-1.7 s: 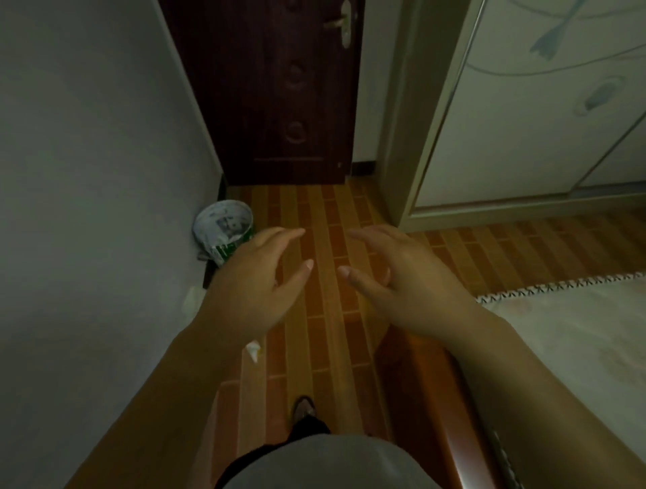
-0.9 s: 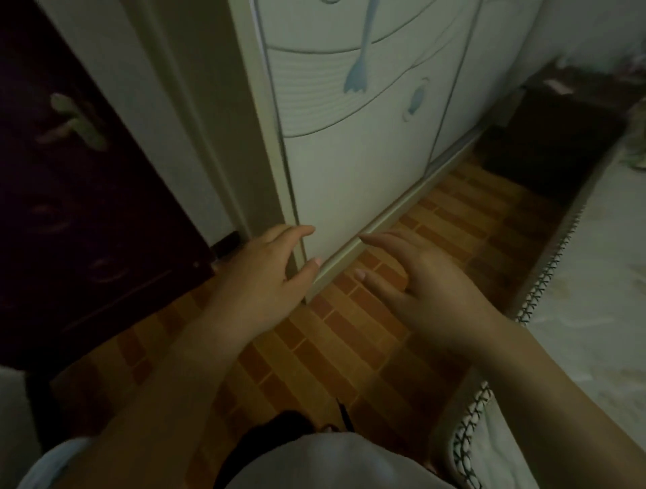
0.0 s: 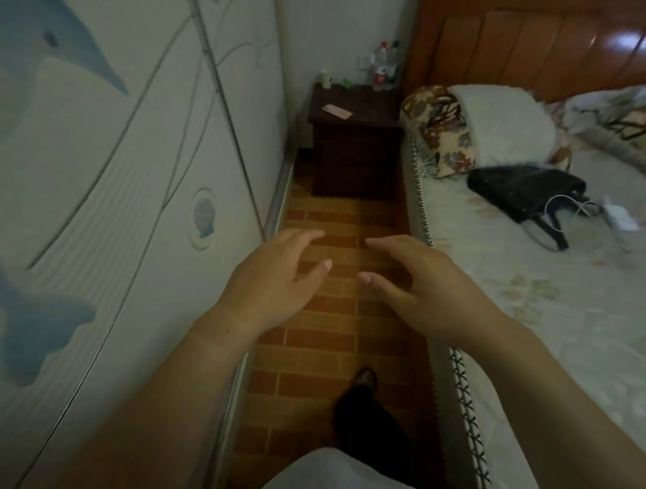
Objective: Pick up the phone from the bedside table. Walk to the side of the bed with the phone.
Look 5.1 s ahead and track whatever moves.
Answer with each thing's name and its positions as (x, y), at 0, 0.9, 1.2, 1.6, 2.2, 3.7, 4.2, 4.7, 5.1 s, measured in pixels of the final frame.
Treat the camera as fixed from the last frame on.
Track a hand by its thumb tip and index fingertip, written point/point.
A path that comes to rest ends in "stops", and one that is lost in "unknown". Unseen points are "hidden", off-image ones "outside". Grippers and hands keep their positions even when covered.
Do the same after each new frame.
pink smartphone: (337, 111) (337, 111) (337, 111) (337, 111) (337, 111) (325, 74) (310, 15) (310, 6) (309, 21)
left hand: (332, 259)/(327, 226) (341, 68)/(339, 63) (327, 46)/(326, 43) (323, 44)/(320, 42) (318, 76)/(313, 75) (311, 71)/(308, 69) (301, 21)/(295, 16) (306, 25)/(293, 21) (311, 41)/(297, 38)
right hand: (359, 273)/(360, 231) (359, 64)/(359, 56) (343, 44)/(346, 37) (342, 41)/(344, 35) (329, 78)/(332, 74) (323, 78)/(323, 74) (309, 24)/(306, 17) (313, 17)/(300, 13) (316, 33)/(298, 26)

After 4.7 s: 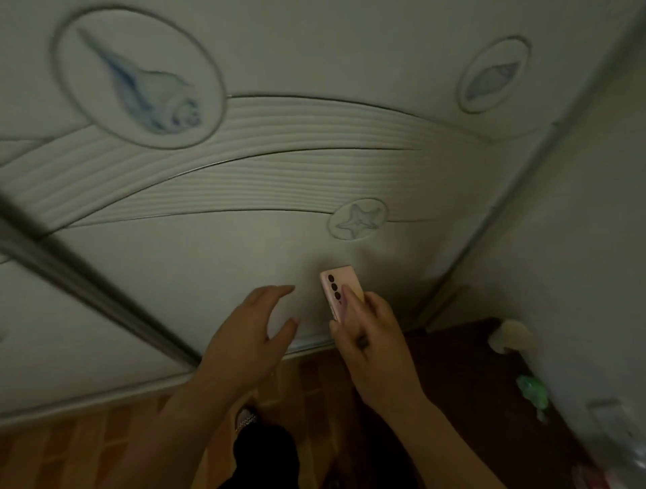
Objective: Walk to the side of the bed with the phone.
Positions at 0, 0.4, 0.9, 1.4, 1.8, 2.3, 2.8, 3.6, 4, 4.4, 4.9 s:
pink smartphone: (346, 300) (115, 361) outside outside hidden hidden hidden hidden hidden hidden hidden
left hand: (300, 315)/(298, 279) (83, 393)/(71, 350) outside outside unknown
right hand: (332, 321)/(340, 281) (119, 392)/(116, 334) outside outside unknown

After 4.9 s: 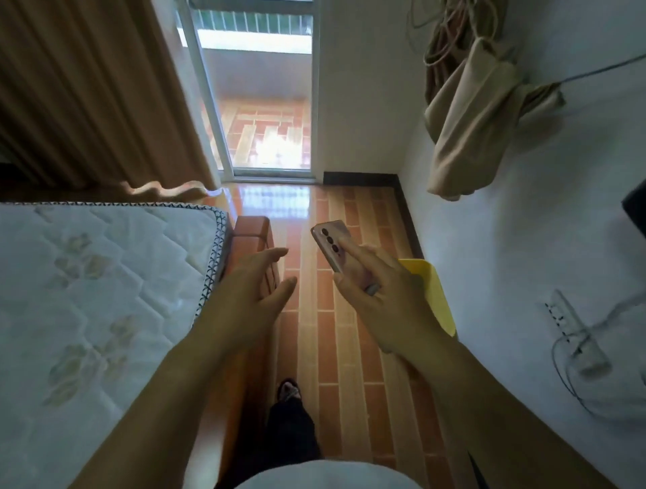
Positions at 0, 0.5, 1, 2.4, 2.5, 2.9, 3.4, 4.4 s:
pink smartphone: (342, 255) (310, 110) (301, 49) outside outside outside outside outside
left hand: (297, 277)/(291, 245) (278, 122)/(275, 109) (279, 62)/(274, 56) (45, 10)/(32, 9) (28, 10)/(15, 9) outside outside outside
right hand: (336, 270)/(338, 233) (304, 118)/(308, 108) (299, 55)/(298, 49) (59, 1)/outside (41, 0)/(28, 0) outside outside outside

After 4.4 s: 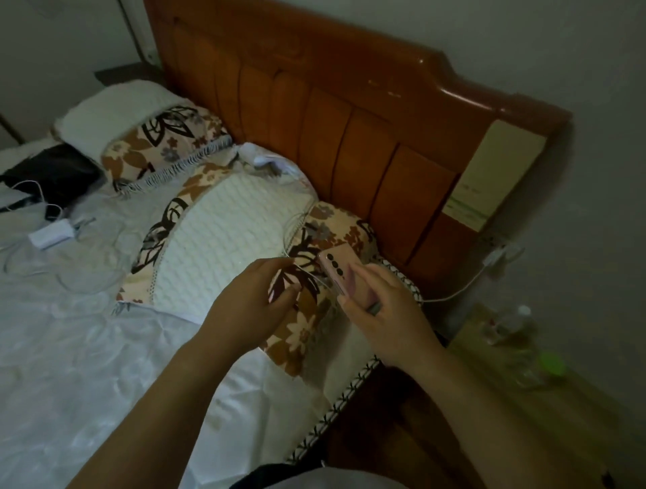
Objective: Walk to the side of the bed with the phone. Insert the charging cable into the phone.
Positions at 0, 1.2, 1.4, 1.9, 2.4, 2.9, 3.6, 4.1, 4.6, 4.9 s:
pink smartphone: (348, 277) (251, 192) (263, 201) (270, 202) (271, 209) (255, 213) (253, 216) (258, 202) stops
white charging cable: (436, 300) (436, 300) (436, 300) (436, 300) (291, 312) (291, 309) (308, 306) (311, 284) (337, 266) (344, 268)
left hand: (298, 280)/(295, 253) (237, 195)/(233, 187) (243, 204)/(239, 196) (276, 221)/(272, 211) (285, 217)/(283, 204) (271, 216)/(264, 209) (276, 230)/(270, 206) (274, 215)/(262, 190) (271, 215)/(256, 180) (275, 220)/(258, 183)
right hand: (340, 294)/(348, 256) (252, 207)/(252, 191) (271, 211)/(272, 199) (306, 213)/(310, 211) (307, 213)/(312, 218) (296, 210)/(304, 214) (292, 211)/(296, 213) (287, 199)/(285, 191) (283, 191)/(278, 183) (284, 194)/(278, 185)

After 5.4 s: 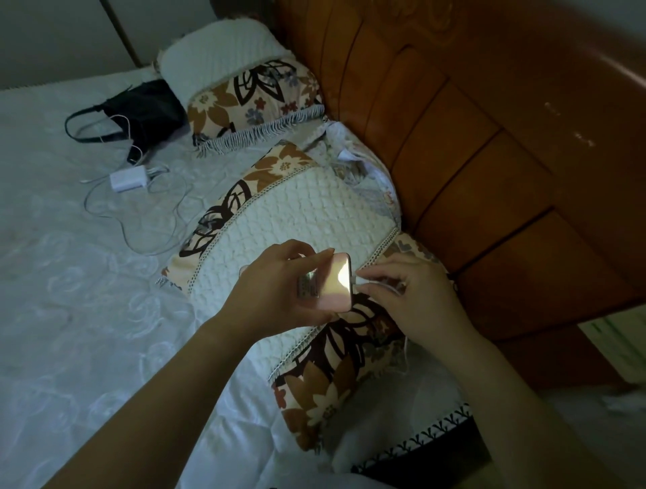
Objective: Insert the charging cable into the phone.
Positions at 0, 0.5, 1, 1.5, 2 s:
pink smartphone: (311, 283) (316, 283) (312, 277) (313, 271) (314, 254)
white charging cable: (406, 351) (410, 351) (408, 337) (399, 327) (391, 307)
left hand: (335, 320)/(331, 249) (345, 319)/(338, 251) (347, 308)/(335, 246) (347, 298)/(336, 244) (340, 277)/(332, 230)
right hand: (360, 285)/(357, 270) (366, 283)/(366, 267) (364, 273)/(364, 265) (359, 268)/(360, 263) (364, 251)/(360, 241)

